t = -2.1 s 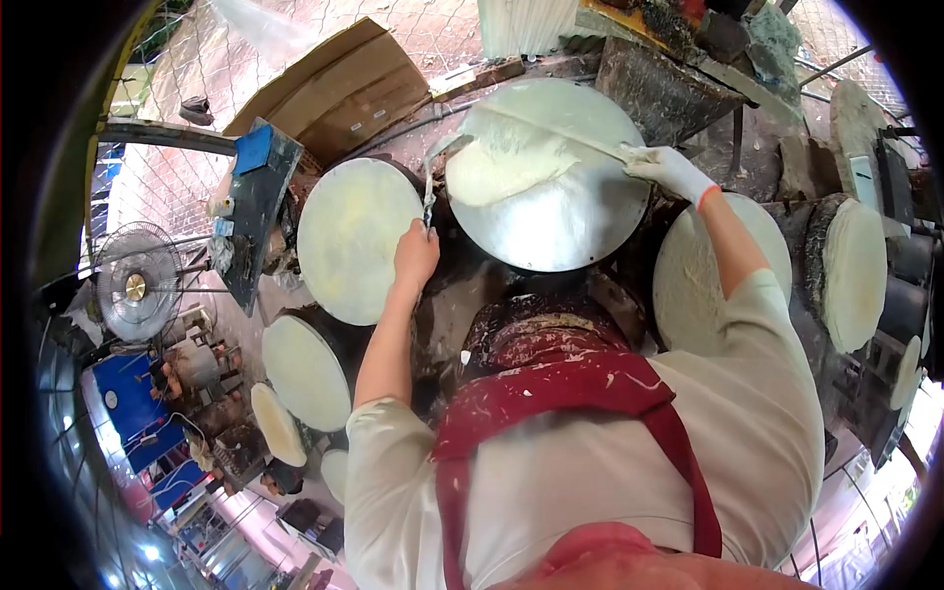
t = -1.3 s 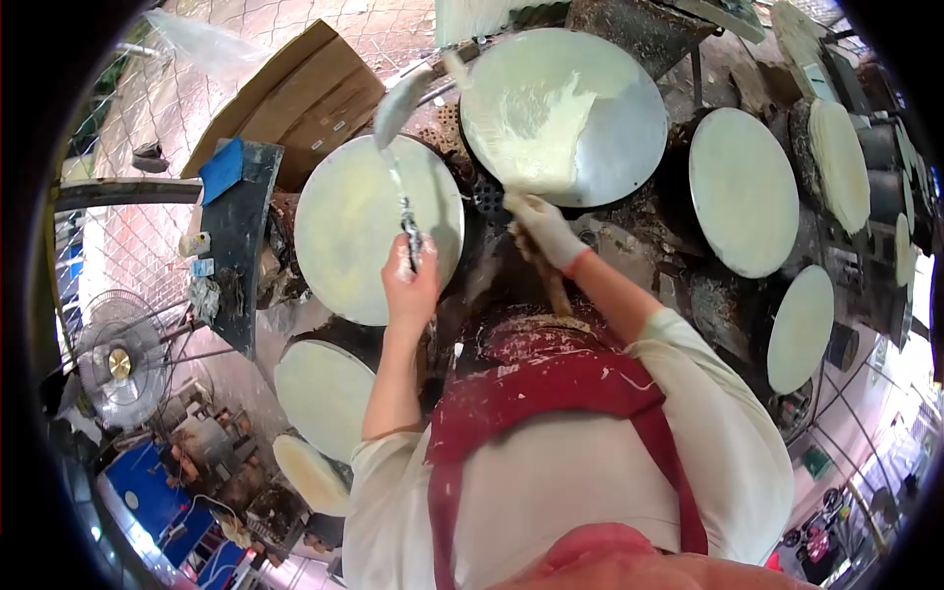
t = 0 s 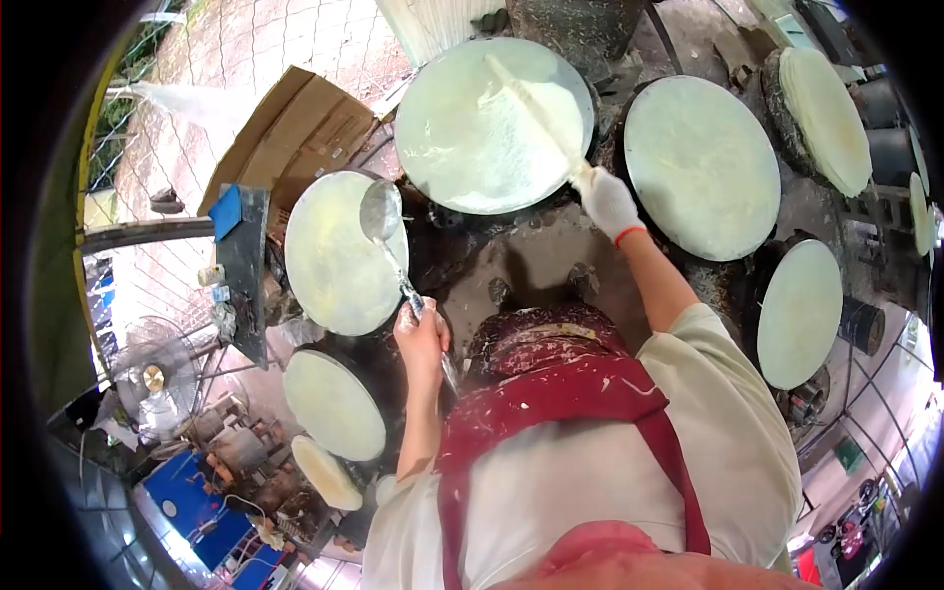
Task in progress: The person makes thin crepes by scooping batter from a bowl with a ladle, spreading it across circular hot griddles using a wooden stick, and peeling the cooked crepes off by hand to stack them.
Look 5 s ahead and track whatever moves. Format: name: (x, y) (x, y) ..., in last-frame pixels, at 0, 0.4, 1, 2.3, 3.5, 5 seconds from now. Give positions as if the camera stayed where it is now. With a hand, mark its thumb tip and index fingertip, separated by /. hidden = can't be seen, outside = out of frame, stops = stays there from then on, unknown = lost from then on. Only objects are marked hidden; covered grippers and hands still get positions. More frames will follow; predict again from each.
metal ladle: (403, 277) (404, 266) (425, 247) (413, 154) (360, 499) outside
wooden spreading stick: (563, 150) (558, 108) (588, 175) (587, 163) (383, 345) outside
thin round crepe: (333, 404) (333, 404) (333, 404) (333, 404) (333, 404) (376, 574)
left hand: (430, 298)/(433, 307) (434, 287)/(435, 297) (451, 265)/(451, 278) (401, 183)/(410, 193) (371, 508)/(376, 503) outside
right hand: (581, 175)/(590, 182) (583, 132)/(603, 112) (594, 202)/(589, 193) (589, 194)/(587, 192) (416, 348)/(403, 329) outside

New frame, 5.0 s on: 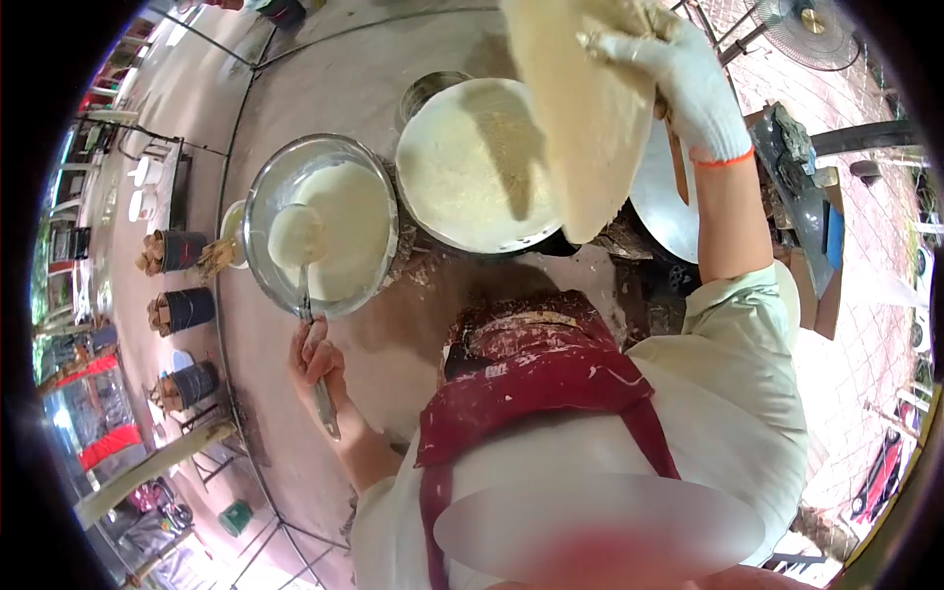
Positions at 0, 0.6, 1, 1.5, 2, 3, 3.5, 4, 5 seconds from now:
metal ladle: (305, 295) (280, 269) (275, 246) (258, 245) (341, 162) (468, 115) (348, 172) (309, 222) (350, 260)
wooden spreading stick: (662, 103) (550, 106) (560, 103) (550, 35) outside (496, 112) (540, 156) (544, 163) (510, 164)
thin round crepe: (590, 106) (487, 166) (488, 166) (487, 129) outside hidden hidden hidden hidden
thin round crepe: (478, 165) hidden hidden hidden outside (587, 48) stops
left hand: (297, 327)/(313, 314) (274, 303)/(281, 293) (268, 284)/(276, 275) (256, 278)/(270, 263) (328, 200)/(352, 187) (469, 156)/(459, 149) (367, 193)/(367, 201) (328, 237)/(329, 245) (373, 273)/(377, 278)
right hand: (601, 35)/(589, 9) (554, 138)/(570, 118) (559, 135)/(570, 114) (540, 54)/(533, 55) outside (565, 134)/(572, 131) (532, 198)/(551, 181) (541, 197)/(557, 191) (543, 192)/(539, 192)

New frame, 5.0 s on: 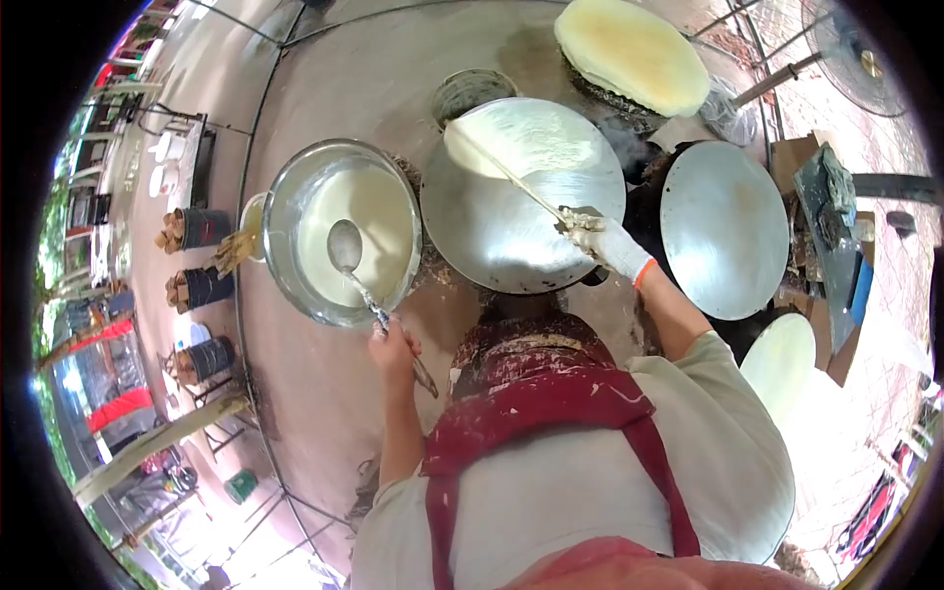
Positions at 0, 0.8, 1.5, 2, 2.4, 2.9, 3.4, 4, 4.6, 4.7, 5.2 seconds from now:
metal ladle: (370, 301) (392, 258) (467, 314) (313, 332) (334, 351) (388, 368) (400, 367) (422, 348) (453, 253) (478, 211) (481, 271)
wooden spreading stick: (543, 202) (557, 215) (589, 270) (482, 264) (515, 296) (596, 257) (606, 185) (610, 287) (604, 263) (600, 282) (575, 290)
left hand: (393, 316)/(398, 321) (408, 277)/(406, 284) (455, 354)/(449, 354) (331, 350)/(332, 356) (354, 366)/(353, 373) (410, 381)/(412, 389) (422, 382)/(425, 388) (442, 366)/(443, 374) (472, 261)/(466, 273) (491, 225)/(483, 236) (493, 278)/(492, 287)
right hand: (575, 238)/(571, 235) (595, 233)/(580, 222) (611, 300)/(602, 284) (475, 295)/(491, 303) (527, 323)/(538, 327) (613, 284)/(621, 289) (625, 218)/(638, 198) (615, 305)/(606, 304) (618, 291)/(612, 280) (616, 319)/(613, 306) (575, 324)/(576, 311)

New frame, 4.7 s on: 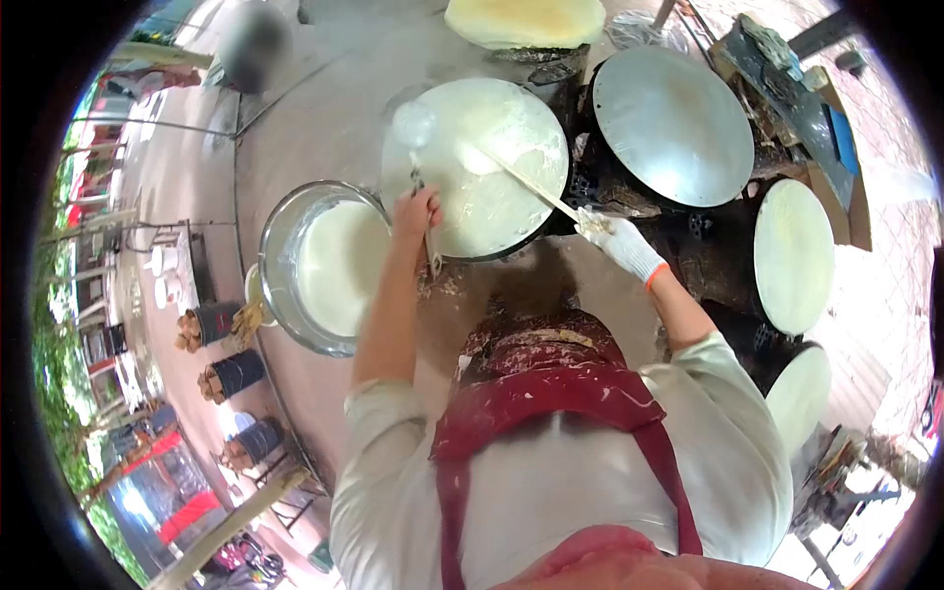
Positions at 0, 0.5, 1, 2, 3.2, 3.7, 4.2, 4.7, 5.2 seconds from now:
metal ladle: (417, 180) (439, 232) (377, 258) (357, 308) (220, 331) (497, 266) (740, 115) (648, 40) (622, 62)
wooden spreading stick: (561, 205) (542, 224) (537, 234) (452, 339) (492, 356) (641, 310) (770, 183) (718, 148) (742, 150)
left hand: (433, 188)/(430, 200) (453, 234)/(454, 241) (380, 286)/(388, 289) (359, 311)/(358, 324) (232, 340)/(247, 344) (482, 272)/(484, 287) (744, 118)/(744, 136) (658, 80)/(649, 69) (626, 98)/(621, 109)
right hand: (590, 233)/(584, 224) (554, 255)/(553, 244) (558, 263)/(559, 249) (460, 383)/(472, 362) (503, 409)/(518, 388) (638, 364)/(649, 345) (763, 226)/(773, 217) (715, 174)/(716, 178) (745, 177)/(750, 177)

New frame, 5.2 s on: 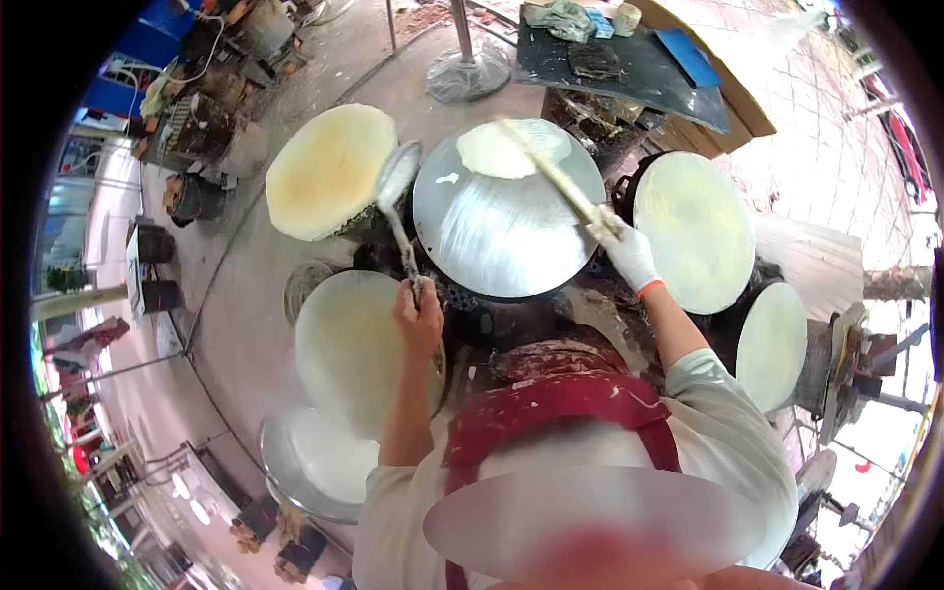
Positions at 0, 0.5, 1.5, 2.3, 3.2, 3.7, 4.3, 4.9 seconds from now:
metal ladle: (404, 243) (412, 312) (417, 284) (496, 312) (391, 385) (456, 377) (476, 354) (505, 314)
wooden spreading stick: (578, 199) (573, 184) (550, 200) (584, 252) (517, 287) (582, 254) (585, 179) (617, 241)
left hand: (426, 284)/(430, 291) (435, 327)/(442, 339) (433, 294)/(432, 304) (497, 350)/(488, 352) (413, 397)/(418, 403) (479, 382)/(484, 386) (499, 365)/(505, 371) (524, 322)/(526, 332)
right hand: (593, 231)/(601, 218) (590, 210)/(586, 210) (589, 200)/(576, 199) (606, 281)/(592, 284) (533, 319)/(548, 320) (607, 280)/(619, 283) (611, 199)/(621, 178) (635, 268)/(626, 265)

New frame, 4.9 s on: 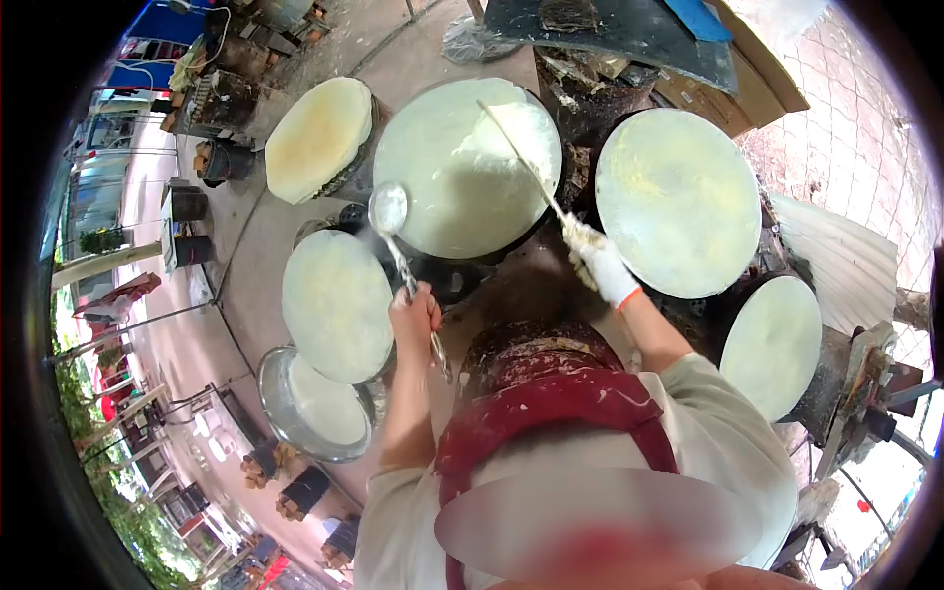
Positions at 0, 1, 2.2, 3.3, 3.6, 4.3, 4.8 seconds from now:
metal ladle: (406, 274) (436, 224) (680, 496) (723, 560) (722, 566) (758, 554) (733, 583)
wooden spreading stick: (552, 202) (470, 238) (645, 544) outside outside outside outside
thin round crepe: hidden hidden outside outside outside (737, 556) (737, 551)
left hand: (426, 283)/(426, 293) (440, 219)/(445, 223) (648, 506)/(663, 495) (725, 555)/(715, 563) (723, 563)/(715, 568) (754, 556)/(746, 558) (726, 586)/(719, 586)
right hand: (570, 233)/(564, 230) (482, 282)/(481, 281) (616, 549)/(623, 554) outside outside outside outside

